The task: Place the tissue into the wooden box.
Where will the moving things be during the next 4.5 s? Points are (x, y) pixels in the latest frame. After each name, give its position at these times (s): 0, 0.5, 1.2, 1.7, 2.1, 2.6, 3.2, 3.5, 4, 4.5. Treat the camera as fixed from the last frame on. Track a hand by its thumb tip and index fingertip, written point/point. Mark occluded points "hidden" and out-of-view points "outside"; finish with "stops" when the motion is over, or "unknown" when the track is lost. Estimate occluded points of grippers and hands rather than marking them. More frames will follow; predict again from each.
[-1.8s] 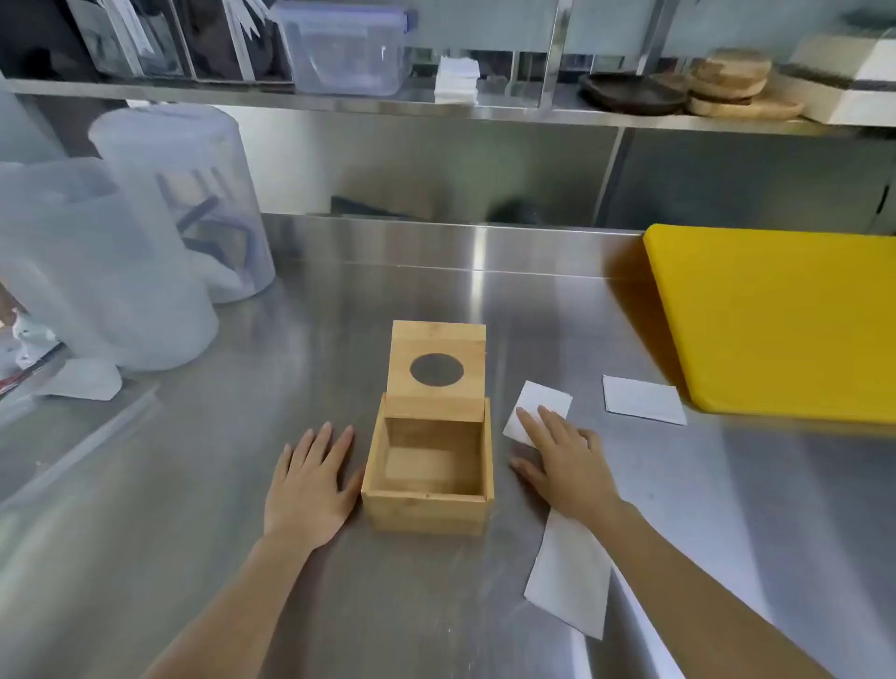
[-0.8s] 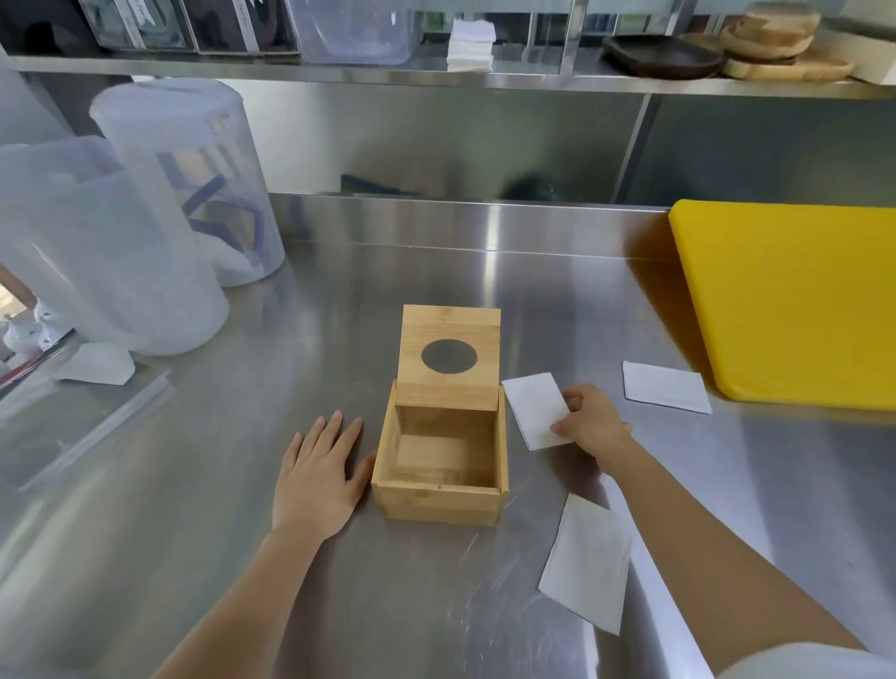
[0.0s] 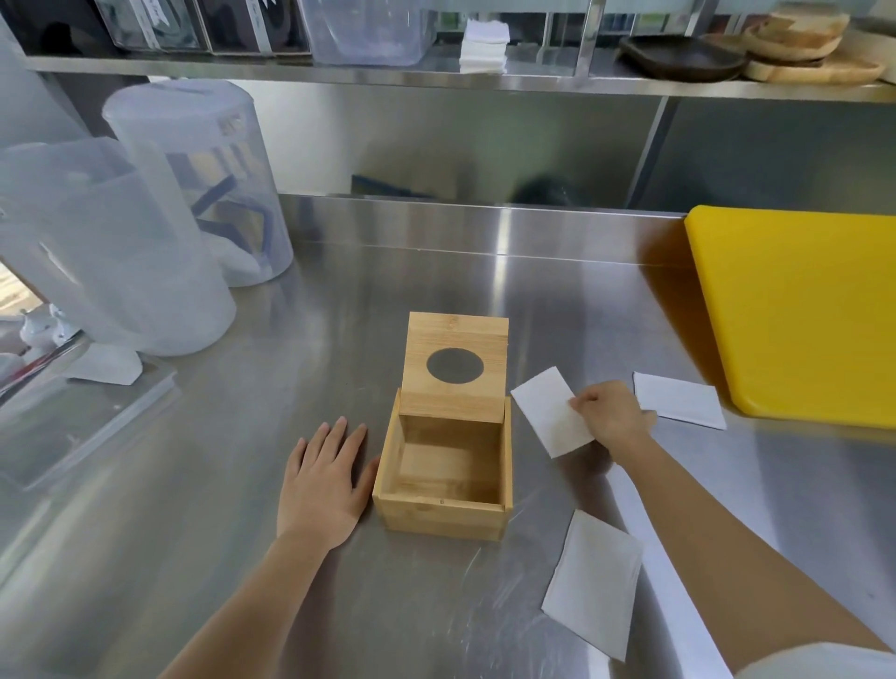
small white folded tissue: (552, 412) (532, 407) (448, 483) (426, 465) (447, 461) stops
larger white folded tissue: (594, 582) (594, 582) (594, 582) (594, 582) (594, 582) (594, 582) (590, 582) (595, 576) (575, 547) (471, 503)
right hand: (578, 395)/(571, 407) (546, 379)/(551, 394) (451, 452)/(463, 461) (455, 440)/(447, 446) (463, 411)/(467, 421) (572, 524)/(555, 519) (573, 544)/(588, 537) (583, 522)/(576, 522) (577, 499)/(571, 508) (465, 461)/(463, 466)

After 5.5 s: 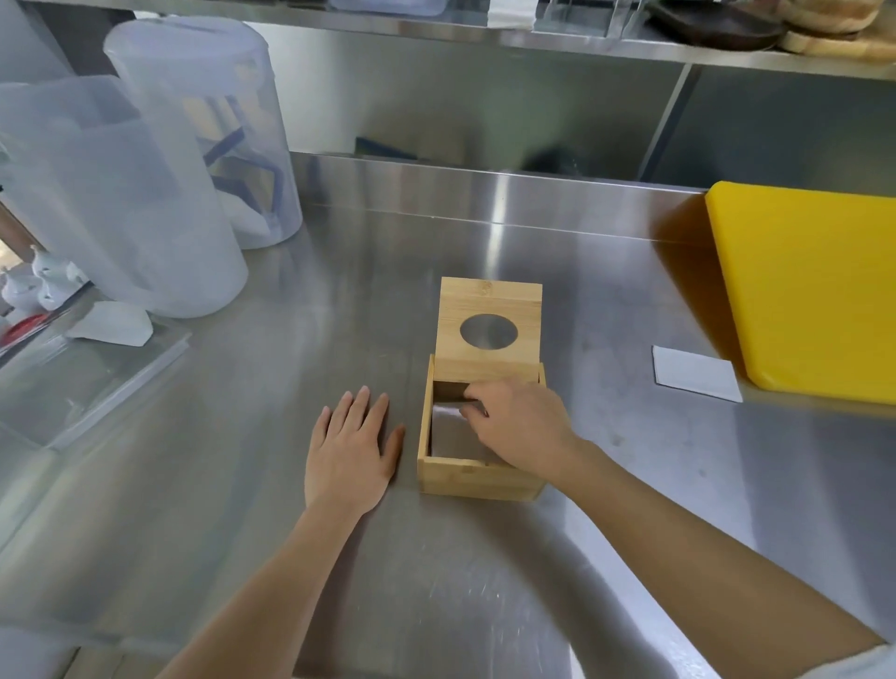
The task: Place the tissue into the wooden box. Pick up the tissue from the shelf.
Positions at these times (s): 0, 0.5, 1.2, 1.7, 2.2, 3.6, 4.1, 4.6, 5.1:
larger white folded tissue: (459, 434) (477, 434) (477, 434) (477, 434) (477, 434) hidden hidden hidden hidden
white rectangular folded tissue: (696, 374) (696, 374) (690, 378) (696, 386) (589, 406) (463, 435) (481, 428) stops
left hand: (398, 425)/(383, 394) (395, 421)/(382, 388) (397, 422)/(381, 393) (398, 421)/(381, 395) (397, 420)/(381, 396) (395, 421)/(381, 398) (397, 410)/(383, 390) (427, 65)/(418, 82) outside
right hand: (465, 396)/(469, 409) (640, 334)/(630, 337) (686, 382)/(698, 360) (706, 362)/(703, 374) (587, 378)/(599, 391) (493, 401)/(484, 410) (486, 344)/(491, 364) (557, 92)/(553, 110) outside

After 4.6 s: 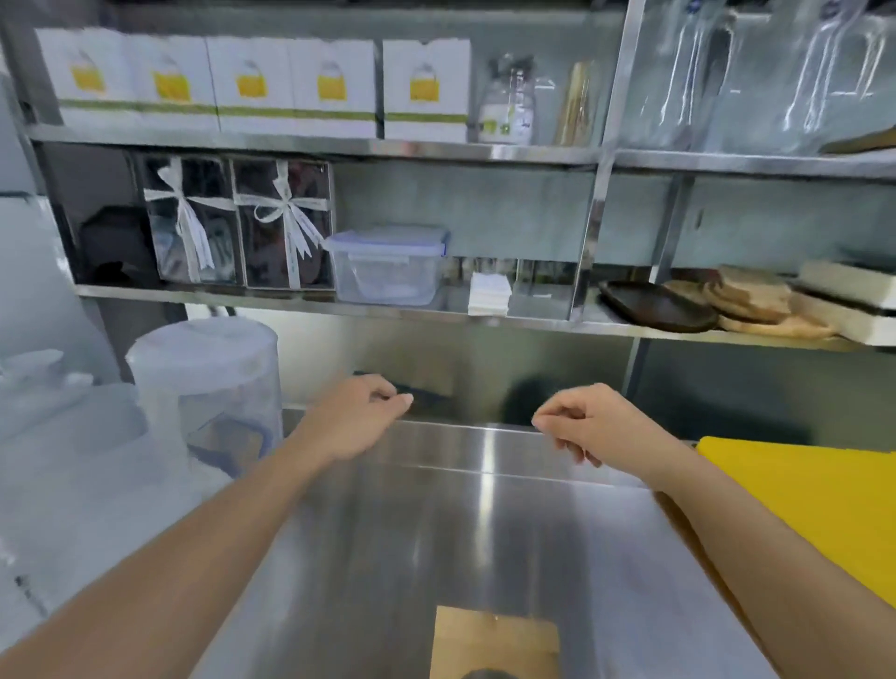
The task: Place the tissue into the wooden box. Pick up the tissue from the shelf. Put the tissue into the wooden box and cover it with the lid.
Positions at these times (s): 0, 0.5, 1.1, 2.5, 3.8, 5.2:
stack of white tissues: (489, 294) (489, 294) (493, 300) (465, 326) outside outside
left hand: (412, 394)/(405, 398) (450, 248)/(444, 266) (488, 272)/(492, 288) (449, 295)/(434, 321) outside outside
right hand: (535, 419)/(534, 432) (526, 276)/(529, 276) (504, 284)/(498, 296) (501, 309)/(484, 315) outside outside

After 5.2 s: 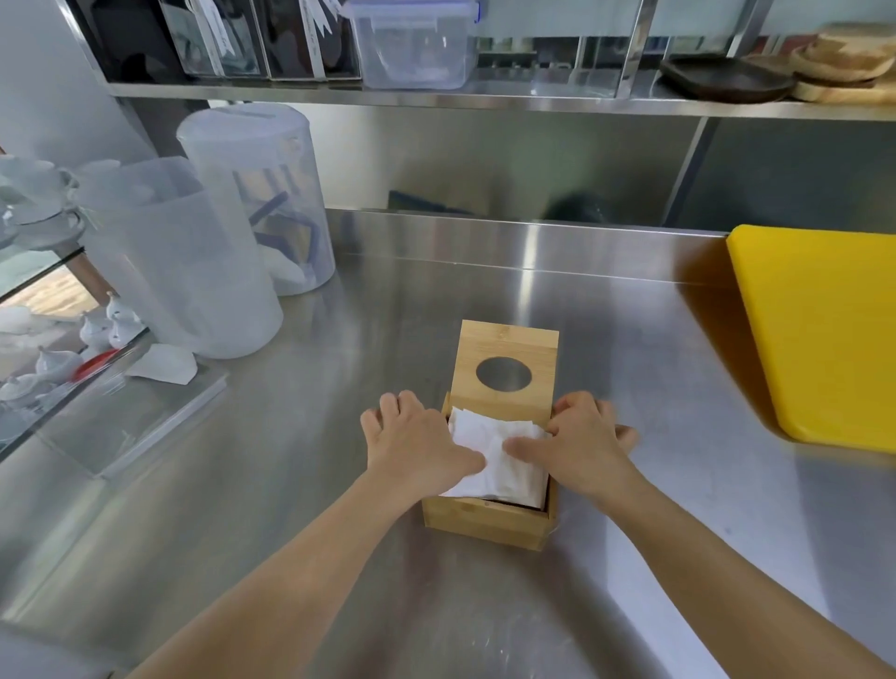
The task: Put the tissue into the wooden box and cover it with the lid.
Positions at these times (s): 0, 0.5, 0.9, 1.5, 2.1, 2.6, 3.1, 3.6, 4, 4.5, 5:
stack of white tissues: (496, 459) (496, 457) (496, 464) (497, 475) (484, 467) (487, 465) (486, 470) (482, 485) stops
wooden tissue box with oval-hole lid: (498, 417) (498, 417) (498, 417) (498, 417) (498, 417) (498, 417) (498, 417) (498, 417) (498, 429) (496, 461) (497, 476)
left hand: (475, 448)/(437, 445) (470, 459)/(446, 457) (472, 474)/(451, 466) (490, 439)/(508, 429) (466, 472)/(443, 475) (471, 473)/(469, 479) (471, 470)/(470, 468) (455, 390)/(446, 368) (455, 398)/(454, 386) (432, 398)/(446, 398) (451, 429)/(463, 395)
right hand: (503, 432)/(533, 453) (505, 444)/(535, 457) (506, 454)/(528, 479) (531, 472)/(535, 487) (525, 460)/(539, 477) (537, 459)/(552, 481) (533, 461)/(531, 474) (544, 406)/(541, 389) (546, 406)/(541, 396) (559, 423)/(543, 406) (548, 427)/(550, 401)

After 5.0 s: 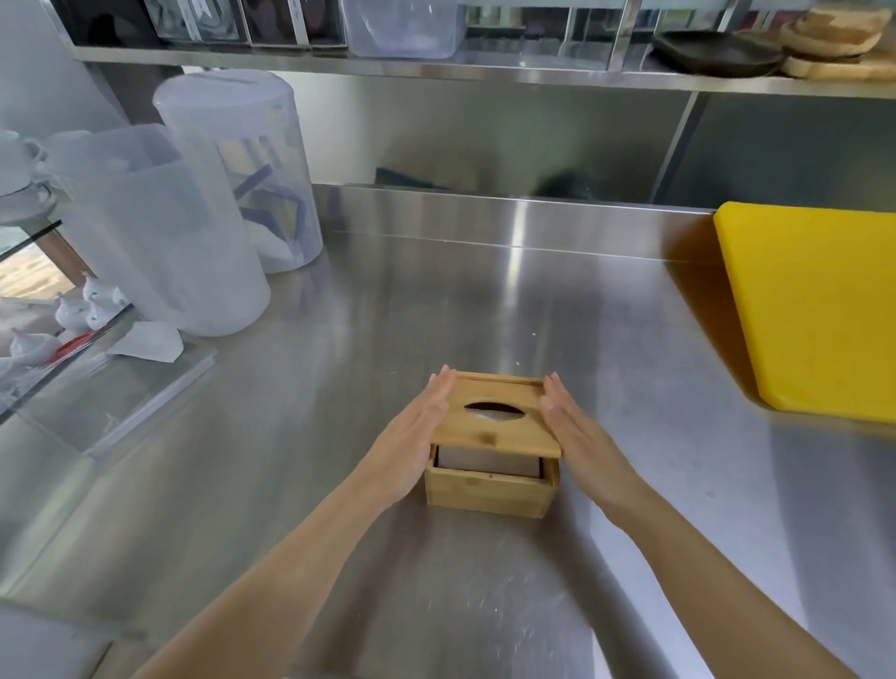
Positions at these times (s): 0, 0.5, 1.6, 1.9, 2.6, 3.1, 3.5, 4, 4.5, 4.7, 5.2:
stack of white tissues: (489, 461) (489, 461) hidden hidden (467, 416) (473, 416) (487, 415) (499, 403) (522, 398) (539, 396) (537, 404)
left hand: (445, 399)/(457, 367) (448, 428)/(461, 380) (509, 465)/(474, 366) (511, 460)/(476, 365) (511, 460)/(478, 369) (511, 462)/(481, 371) (490, 431)/(479, 419) (473, 426)/(465, 419) (475, 430)/(469, 423) (460, 417)/(463, 420) (483, 422)/(479, 416)
right hand: (541, 396)/(542, 372) (532, 419)/(536, 375) (491, 446)/(465, 422) (485, 437)/(474, 415) (488, 411)/(492, 423) (482, 406)/(495, 430) (487, 414)/(498, 419) (509, 413)/(514, 417) (500, 407)/(500, 418) (519, 407)/(516, 415) (511, 406)/(514, 415)

